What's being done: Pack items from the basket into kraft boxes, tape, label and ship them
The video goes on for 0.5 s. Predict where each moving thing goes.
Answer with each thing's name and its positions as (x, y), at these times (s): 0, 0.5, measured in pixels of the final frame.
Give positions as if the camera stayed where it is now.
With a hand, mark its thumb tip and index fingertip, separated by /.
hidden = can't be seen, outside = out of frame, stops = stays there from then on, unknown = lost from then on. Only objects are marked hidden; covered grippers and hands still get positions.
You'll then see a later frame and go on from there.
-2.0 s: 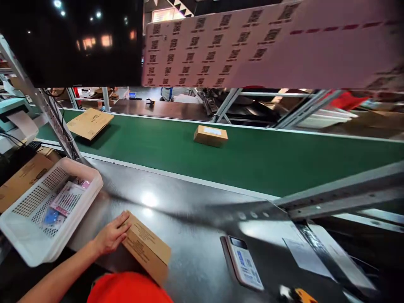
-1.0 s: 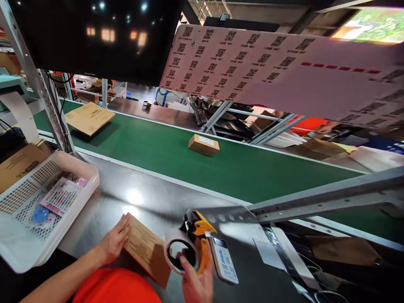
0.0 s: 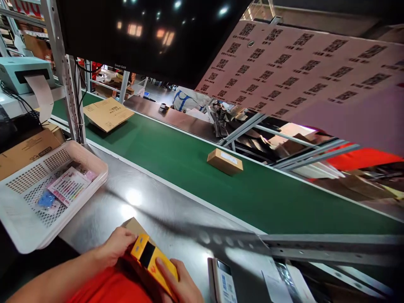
left hand: (141, 236)/(138, 246) (121, 203)/(118, 212)

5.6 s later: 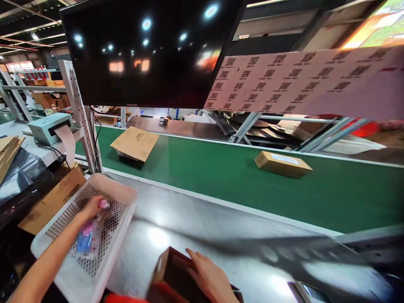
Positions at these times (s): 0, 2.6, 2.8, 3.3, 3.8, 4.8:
small kraft box: (183, 276) (168, 274) (168, 274) (199, 297) (197, 297) outside
small blue packet: (85, 241) (72, 221) (139, 254) (176, 285) outside hidden
small clear packet: hidden (97, 202) (144, 201) hidden hidden hidden
left hand: (103, 208)/(103, 207) (72, 229)/(75, 214) (134, 255)/(137, 244) (172, 271)/(171, 258) outside/(188, 301) outside/(194, 292)
right hand: (196, 267)/(185, 251) (98, 204)/(94, 202) (142, 205)/(137, 198) outside/(205, 283) outside outside/(228, 299)

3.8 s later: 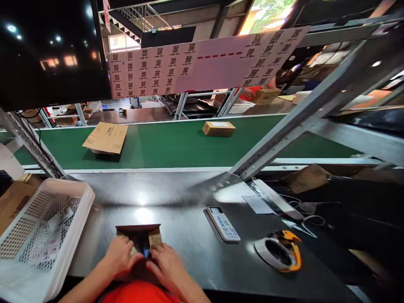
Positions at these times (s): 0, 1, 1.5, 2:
small kraft box: (139, 244) (138, 251) (136, 255) (141, 257)
yellow tape dispenser: (280, 251) (280, 251) (224, 246) (164, 241)
left hand: (137, 254)/(133, 250) (127, 263)/(134, 242) (126, 266)/(132, 242) (129, 274)/(134, 243)
right hand: (147, 264)/(146, 258) (162, 264)/(154, 236) unknown

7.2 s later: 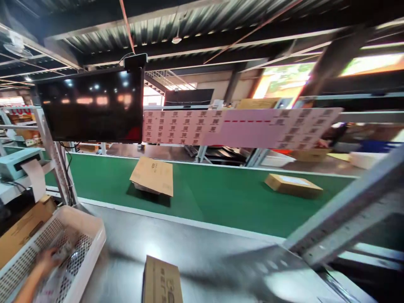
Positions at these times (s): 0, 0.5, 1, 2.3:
small kraft box: (162, 282) (163, 288) (164, 297) (164, 297)
white shipping label: (62, 255) (80, 239) outside outside
left hand: (58, 257)/(58, 253) (83, 238)/(80, 234) outside/(149, 299) outside

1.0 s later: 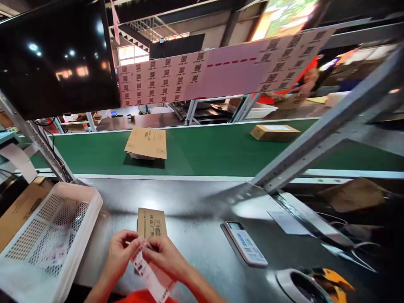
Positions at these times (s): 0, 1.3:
left hand: (141, 238)/(139, 236) (151, 253)/(147, 258)
right hand: (142, 250)/(141, 254) (151, 253)/(151, 258)

